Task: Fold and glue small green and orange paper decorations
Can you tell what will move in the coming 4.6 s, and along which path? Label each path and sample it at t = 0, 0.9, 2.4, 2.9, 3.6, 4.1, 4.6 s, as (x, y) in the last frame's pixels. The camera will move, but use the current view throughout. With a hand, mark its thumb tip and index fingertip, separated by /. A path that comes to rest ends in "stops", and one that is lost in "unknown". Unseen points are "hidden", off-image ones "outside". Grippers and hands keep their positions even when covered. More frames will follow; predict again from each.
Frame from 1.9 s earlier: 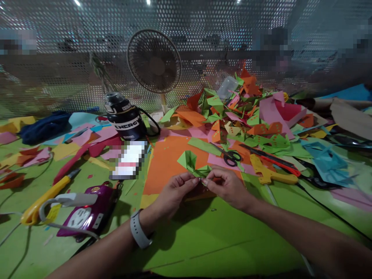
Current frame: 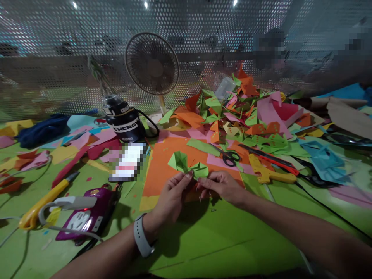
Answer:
folded green paper decoration: (188, 166) (193, 166) (191, 173) (190, 171) (189, 183) (194, 178) (200, 175)
left hand: (196, 175)/(195, 179) (196, 176)/(197, 183) (173, 172)/(171, 176) (178, 163)/(179, 152) (176, 171)/(186, 164) (185, 179)/(187, 177) (187, 185)/(189, 173)
right hand: (197, 180)/(197, 191) (204, 173)/(212, 184) (202, 156)/(215, 167) (202, 158)/(199, 162) (194, 177)/(192, 179) (199, 169)/(199, 170) (275, 174)/(261, 159)

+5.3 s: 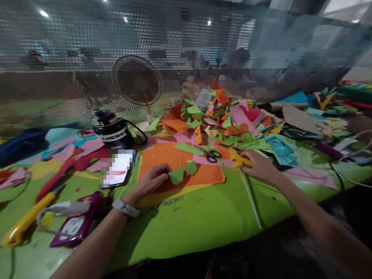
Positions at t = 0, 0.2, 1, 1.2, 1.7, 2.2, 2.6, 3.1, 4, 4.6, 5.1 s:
folded green paper decoration: (183, 171) (182, 168) (176, 178) (176, 179) (176, 180) (176, 180) (176, 180) (176, 180) (176, 178) (182, 174) (182, 174)
yellow hot glue gun: (238, 160) (236, 144) (189, 169) (188, 169) (188, 170) (190, 171) (190, 172) (190, 172) (191, 176) (191, 178) (190, 190)
left hand: (171, 176)/(172, 178) (173, 180)/(172, 174) (180, 185)/(175, 180) (179, 185)/(175, 181) (178, 184)/(174, 181) (178, 184)/(174, 180) (178, 184)/(174, 181) (179, 183)/(174, 181) (181, 183)/(174, 180) (179, 184)/(174, 182) (174, 187)/(172, 182)
right hand: (242, 166)/(240, 158) (235, 153)/(238, 151) (190, 182)/(200, 187) (190, 182)/(200, 187) (188, 182)/(191, 184) stops

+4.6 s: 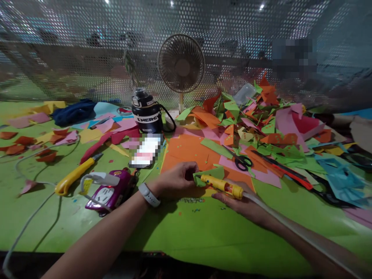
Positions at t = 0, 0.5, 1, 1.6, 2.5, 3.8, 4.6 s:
yellow hot glue gun: (224, 187) (219, 198) (268, 179) (266, 171) (268, 175) stops
right hand: (214, 195)/(218, 196) (225, 200)/(223, 199) (267, 185)/(264, 178) (270, 181)/(263, 166) (191, 152)/(185, 143) (225, 167)/(210, 156) (213, 186)/(198, 169)

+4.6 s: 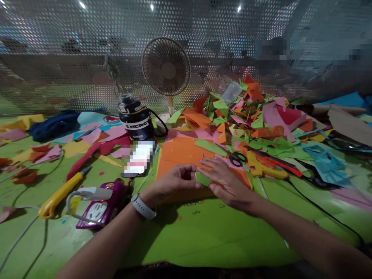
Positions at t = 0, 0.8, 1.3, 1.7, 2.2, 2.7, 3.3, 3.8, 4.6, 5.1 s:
folded green paper decoration: (203, 179) (213, 181) (215, 188) (219, 198) (217, 198) (218, 197) (218, 195) (218, 196) (219, 196) (212, 198)
left hand: (204, 187)/(202, 177) (206, 192)/(201, 182) (207, 200)/(203, 190) (207, 206)/(205, 195) (207, 208)/(205, 197) (207, 207)/(205, 196) (207, 203)/(204, 195) (206, 202)/(204, 196) (208, 204)/(205, 195) (205, 205)/(204, 195)
right hand: (211, 185)/(195, 171) (220, 163)/(208, 155) (203, 150)/(203, 154) (212, 168)/(206, 160) (191, 164)/(190, 155) (225, 169)/(220, 158) (259, 167)/(254, 157) (246, 165)/(247, 155) (220, 169)/(215, 155) (200, 175)/(200, 158)

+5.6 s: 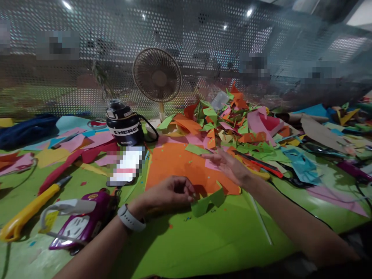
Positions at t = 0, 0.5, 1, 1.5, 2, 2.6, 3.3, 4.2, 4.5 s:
folded green paper decoration: (208, 202) (208, 196) (199, 183) (202, 178) (197, 175) (198, 175) (199, 177) (205, 182) (206, 185)
left hand: (198, 202)/(194, 197) (192, 202)/(190, 202) (191, 179)/(189, 174) (199, 181)/(194, 181) (198, 177)/(192, 183) (198, 178)/(193, 184) (199, 179)/(195, 185) (203, 186)/(197, 191) (204, 188)/(199, 192)
right hand: (217, 148)/(199, 157) (222, 154)/(200, 163) (206, 181)/(199, 160) (209, 176)/(203, 155) (203, 190)/(194, 167) (202, 190)/(195, 167) (201, 190)/(194, 168) (207, 174)/(202, 159) (204, 178)/(199, 160)

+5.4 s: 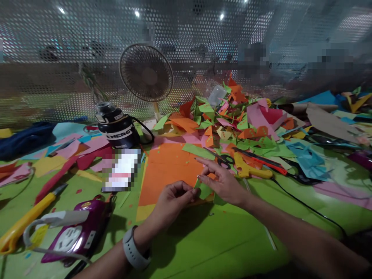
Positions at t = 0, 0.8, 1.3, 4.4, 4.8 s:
folded green paper decoration: (203, 187) (207, 186) (210, 195) (190, 168) (189, 168)
left hand: (201, 191)/(195, 196) (196, 185)/(189, 186) (195, 187)/(192, 188) (186, 176)/(183, 175) (186, 175)/(183, 174)
right hand: (200, 176)/(194, 159) (250, 144)/(252, 153) (252, 173)/(242, 161) unknown

